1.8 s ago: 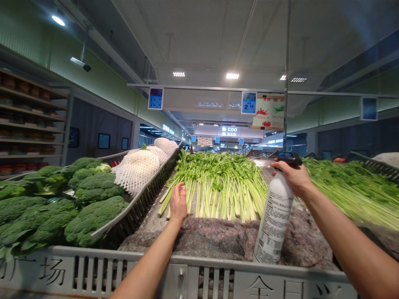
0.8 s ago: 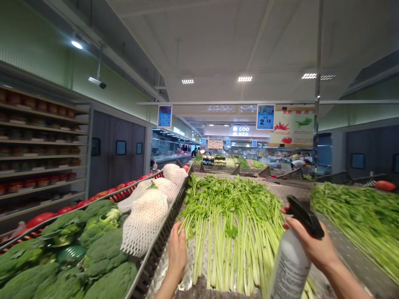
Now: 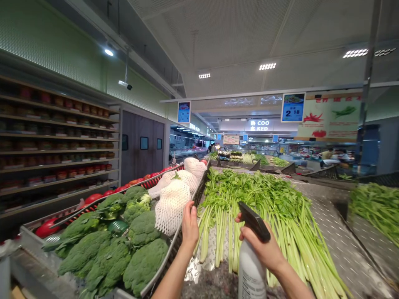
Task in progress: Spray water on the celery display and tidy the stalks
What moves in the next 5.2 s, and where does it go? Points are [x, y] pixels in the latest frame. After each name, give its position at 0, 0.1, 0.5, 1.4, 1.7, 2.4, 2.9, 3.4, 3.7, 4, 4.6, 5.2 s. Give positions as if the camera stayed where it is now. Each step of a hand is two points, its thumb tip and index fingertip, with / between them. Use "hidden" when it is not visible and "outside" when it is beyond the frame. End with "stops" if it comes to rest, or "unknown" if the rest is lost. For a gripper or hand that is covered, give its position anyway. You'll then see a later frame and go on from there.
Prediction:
white spray bottle with black trigger: [252, 267] [255, 272] [275, 252] [316, 282] [314, 274] [338, 279] outside [330, 297] [278, 294] [259, 282] [253, 296] outside
left hand: [193, 208]/[195, 203] [194, 206]/[196, 201] [204, 192]/[205, 188] [215, 190]/[215, 187] [217, 187]/[217, 184] [210, 195]/[211, 191] [216, 198]/[217, 194] [216, 203]/[215, 198] [207, 197]/[208, 191] [203, 199]/[205, 194] [203, 196]/[205, 191] [206, 194]/[209, 189]
right hand: [243, 228]/[238, 219] [246, 226]/[241, 218] [271, 206]/[270, 200] [306, 222]/[304, 218] [298, 218]/[295, 217] [332, 241]/[333, 235] [338, 245]/[338, 239] [306, 246]/[301, 235] [265, 238]/[261, 225] [252, 239]/[250, 229] [242, 256]/[239, 243] [293, 244]/[293, 231]

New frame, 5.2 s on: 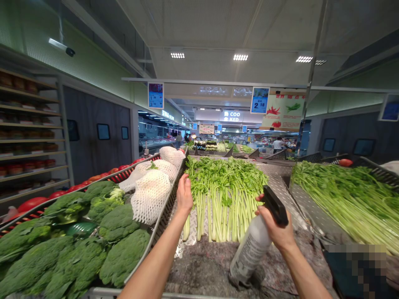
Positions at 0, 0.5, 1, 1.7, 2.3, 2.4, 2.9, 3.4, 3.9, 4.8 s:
white spray bottle with black trigger: [254, 244] [253, 249] [268, 249] [271, 250] [274, 252] [269, 249] [244, 247] [239, 251] [229, 252] [203, 245]
left hand: [187, 179]/[189, 175] [186, 180]/[188, 175] [192, 181]/[193, 176] [194, 182]/[196, 178] [191, 182]/[193, 177] [189, 181]/[191, 176] [183, 182]/[185, 177] [181, 183]/[184, 178] [177, 181]/[181, 176] [198, 187]/[202, 189]
right hand: [258, 207]/[257, 198] [254, 215]/[254, 207] [275, 211]/[274, 204] unknown

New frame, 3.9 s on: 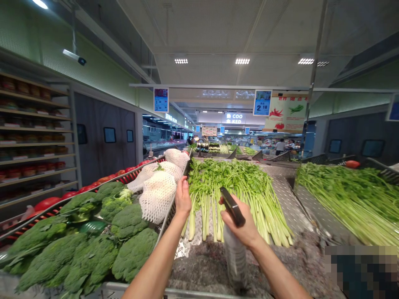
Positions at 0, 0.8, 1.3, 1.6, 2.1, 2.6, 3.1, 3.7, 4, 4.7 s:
white spray bottle with black trigger: [235, 247] [209, 242] [208, 246] [208, 248] [206, 249] [206, 249] [204, 244] [206, 239] [217, 234] [225, 235]
left hand: [184, 181]/[187, 176] [203, 187]/[207, 189] unknown
right hand: [224, 211]/[221, 203] [212, 228]/[208, 200] [237, 213]/[243, 225] [266, 195]/[269, 177] [261, 202]/[264, 183] [272, 197]/[272, 178] [276, 193]/[277, 173] [267, 187]/[268, 169] [212, 227]/[215, 189] [222, 203]/[222, 198]

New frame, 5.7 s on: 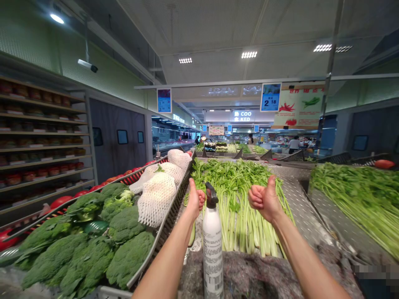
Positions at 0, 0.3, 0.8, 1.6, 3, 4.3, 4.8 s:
white spray bottle with black trigger: [213, 244] [213, 244] [219, 244] [215, 246] [165, 259] [268, 262] [287, 268]
left hand: [192, 180]/[202, 198] [195, 181]/[205, 199] [211, 193]/[221, 205] [225, 212]/[217, 196] [173, 197]/[173, 196] [260, 189]/[248, 190] [286, 198]/[273, 198]
right hand: [273, 176]/[262, 199] [267, 180]/[258, 203] [236, 200]/[217, 197] [232, 207]/[221, 200] [275, 263]/[272, 262] [298, 267]/[287, 266] [304, 267]/[293, 266]

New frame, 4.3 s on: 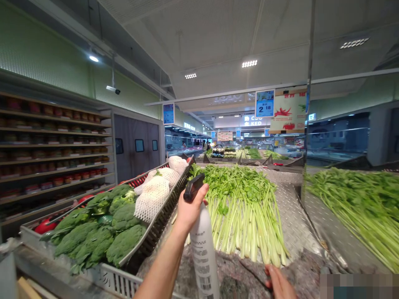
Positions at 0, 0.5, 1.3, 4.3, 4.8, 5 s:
white spray bottle with black trigger: [202, 243] [211, 247] [223, 252] [164, 222] [174, 223] [177, 220]
left hand: [206, 188]/[206, 189] [222, 195]/[222, 196] [233, 201]/[235, 201] [172, 178]/[172, 181] [180, 177]/[180, 180] [182, 177]/[182, 179]

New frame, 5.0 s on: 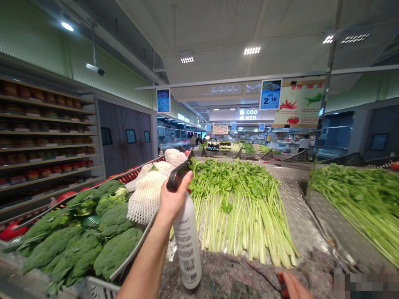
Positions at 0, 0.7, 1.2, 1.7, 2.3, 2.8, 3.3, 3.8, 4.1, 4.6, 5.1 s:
white spray bottle with black trigger: [186, 231] [201, 240] [224, 246] [249, 254] [273, 266] [274, 264] [292, 281] [304, 288] [310, 294] [304, 292] [296, 282]
left hand: [191, 175]/[189, 177] [212, 185]/[211, 191] [240, 197]/[232, 193] [206, 195]/[200, 189] [191, 234]/[190, 225] [187, 241]/[187, 232] stops

